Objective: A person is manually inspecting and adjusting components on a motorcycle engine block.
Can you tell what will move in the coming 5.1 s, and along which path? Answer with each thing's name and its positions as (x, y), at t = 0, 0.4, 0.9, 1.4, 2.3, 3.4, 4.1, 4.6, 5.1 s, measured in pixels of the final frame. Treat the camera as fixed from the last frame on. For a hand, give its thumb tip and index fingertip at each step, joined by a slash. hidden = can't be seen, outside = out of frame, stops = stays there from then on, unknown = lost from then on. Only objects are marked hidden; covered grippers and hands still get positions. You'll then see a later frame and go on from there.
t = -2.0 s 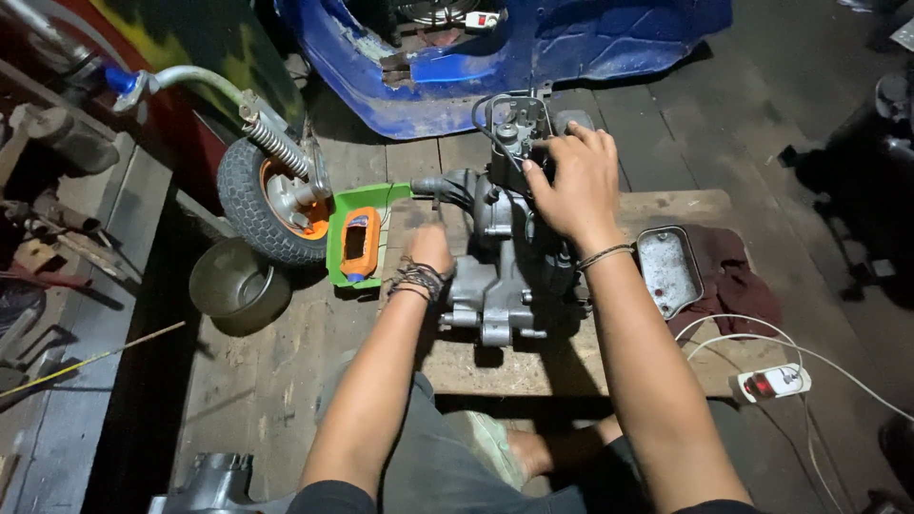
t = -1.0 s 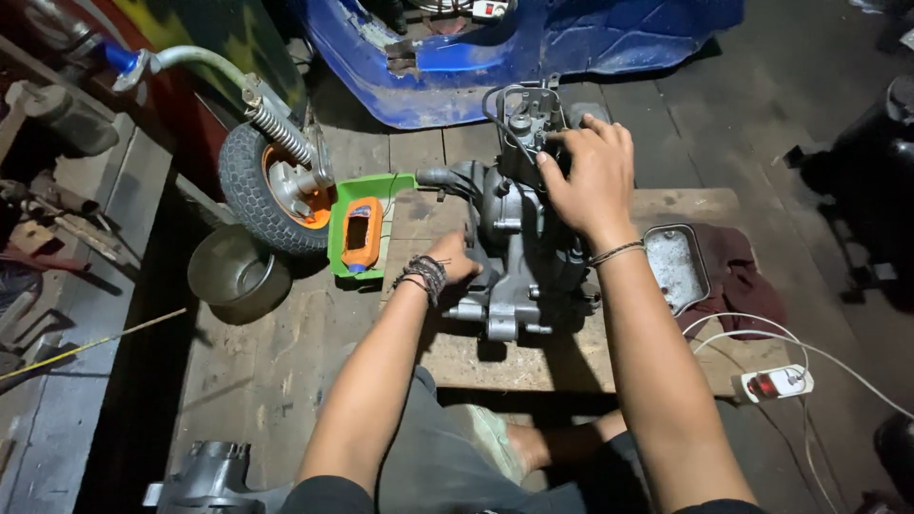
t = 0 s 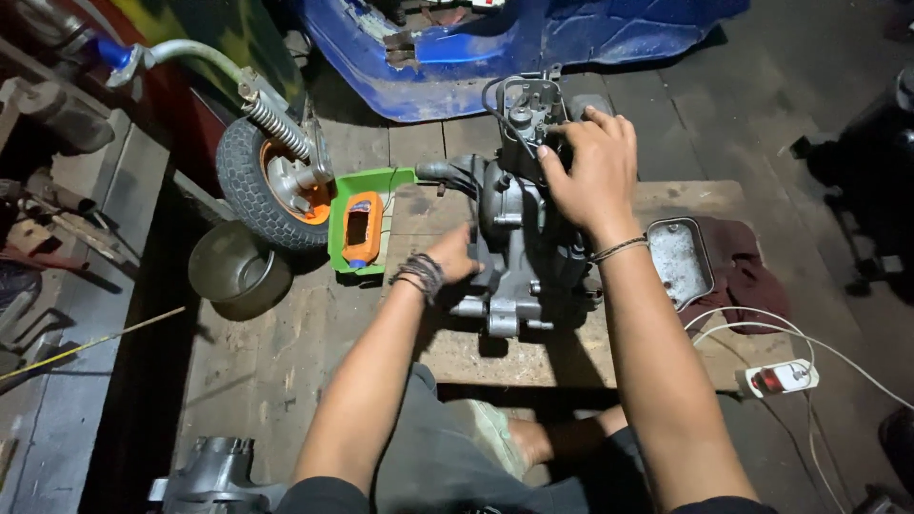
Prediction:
dark metal kick-start lever: (476, 231) (451, 215) (454, 206) (431, 197) (462, 197) (458, 198) (480, 188) (468, 178) (465, 174)
left hand: (485, 266)/(472, 243) (458, 244)/(444, 221) (466, 230)/(455, 219) (446, 208)/(427, 200) (466, 218)/(455, 204) (466, 217)/(455, 210) (483, 211)/(480, 203) (472, 196)/(466, 187) (473, 191)/(464, 175)

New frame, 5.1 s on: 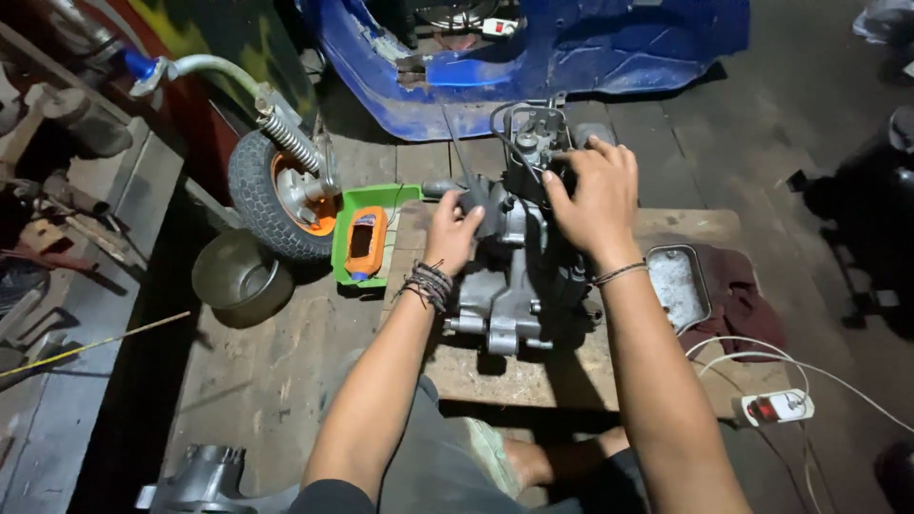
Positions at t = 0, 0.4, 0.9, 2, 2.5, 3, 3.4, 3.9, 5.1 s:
dark metal kick-start lever: (473, 191) (452, 187) (446, 181) (477, 189) (439, 187) (472, 188) (476, 184) (444, 183) (509, 193)
left hand: (480, 208)/(472, 192) (462, 198)/(447, 190) (456, 194)/(436, 184) (483, 206)/(474, 187) (445, 202)/(432, 190) (479, 208)/(471, 193) (480, 207)/(472, 193) (451, 197)/(442, 193) (507, 211)/(504, 196)

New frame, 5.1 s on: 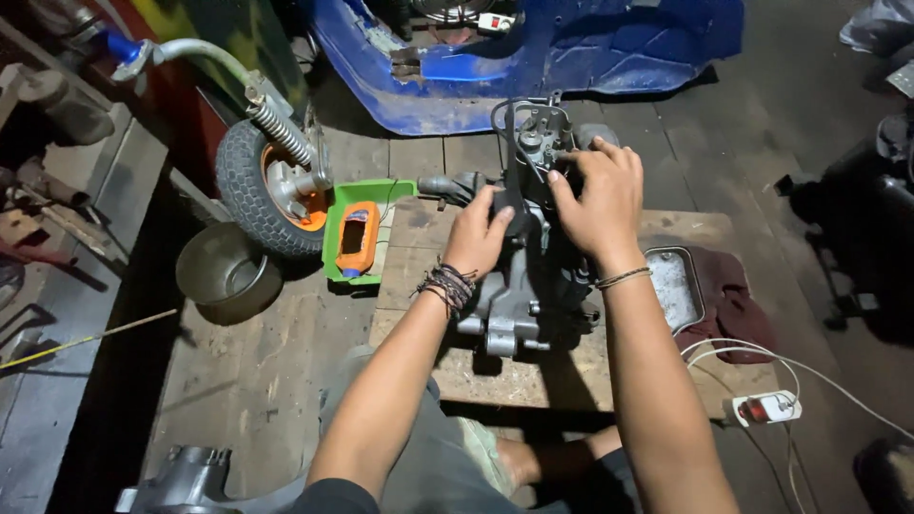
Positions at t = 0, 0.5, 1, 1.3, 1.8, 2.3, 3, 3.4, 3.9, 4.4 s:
dark metal kick-start lever: (511, 193) (442, 186) (496, 183) (436, 182) (491, 181) (494, 185) (488, 184) (452, 183) (448, 188) (471, 178)
left hand: (509, 211)/(506, 196) (451, 201)/(433, 193) (495, 203)/(494, 189) (444, 195)/(421, 185) (493, 200)/(489, 185) (492, 204)/(491, 186) (492, 207)/(488, 187) (456, 201)/(446, 190) (451, 209)/(440, 201) (478, 192)/(469, 177)

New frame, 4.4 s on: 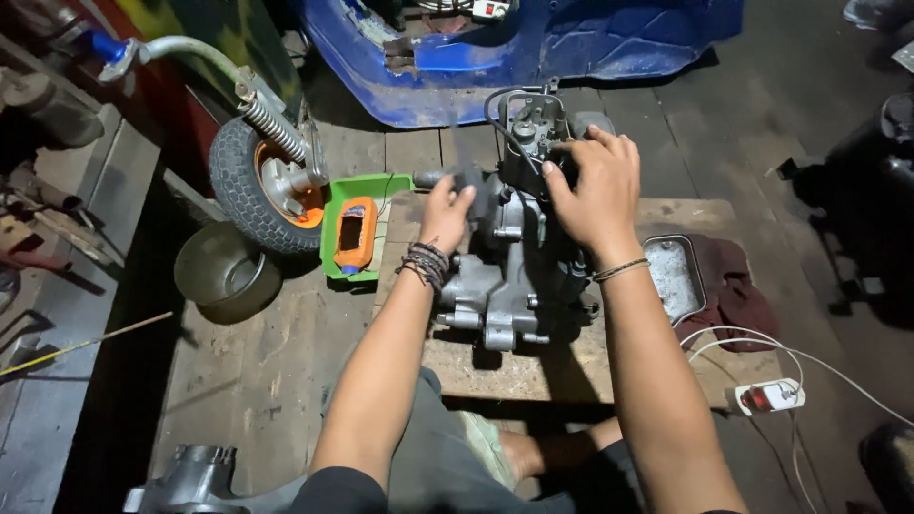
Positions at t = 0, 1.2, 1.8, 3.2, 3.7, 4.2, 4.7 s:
dark metal kick-start lever: (466, 173) (474, 181) (469, 175) (491, 176) (489, 181) (478, 184) (475, 178)
left hand: (473, 186)/(464, 172) (466, 200)/(463, 186) (474, 198)/(467, 183) (491, 197)/(492, 188) (487, 205)/(484, 192) (478, 203)/(478, 192) (474, 202)/(470, 193)

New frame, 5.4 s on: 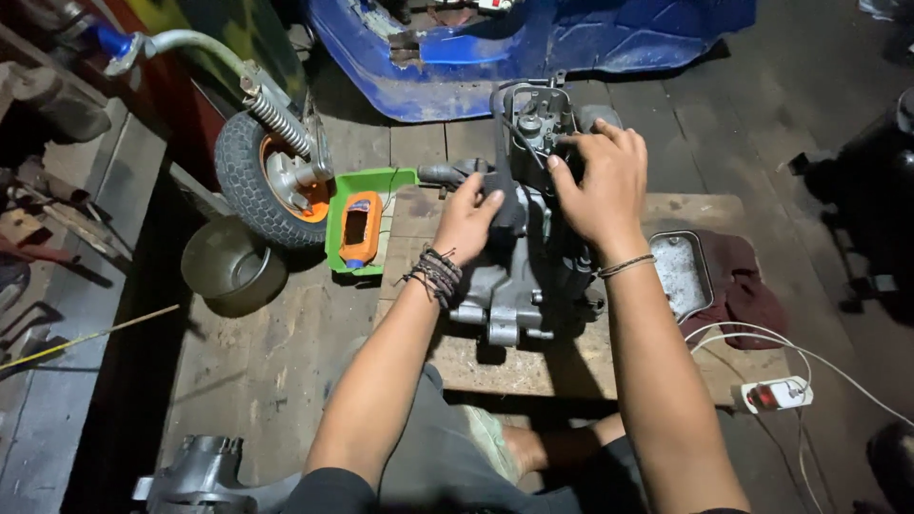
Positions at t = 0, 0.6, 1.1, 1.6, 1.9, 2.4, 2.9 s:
dark metal kick-start lever: (501, 176) (495, 175) (492, 175) (473, 175) (502, 177) (485, 174) (499, 173)
left hand: (501, 195)/(500, 181) (493, 193)/(492, 181) (495, 193)/(487, 177) (478, 190)/(458, 176) (497, 197)/(497, 185) (484, 191)/(486, 182) (500, 188)/(483, 170)

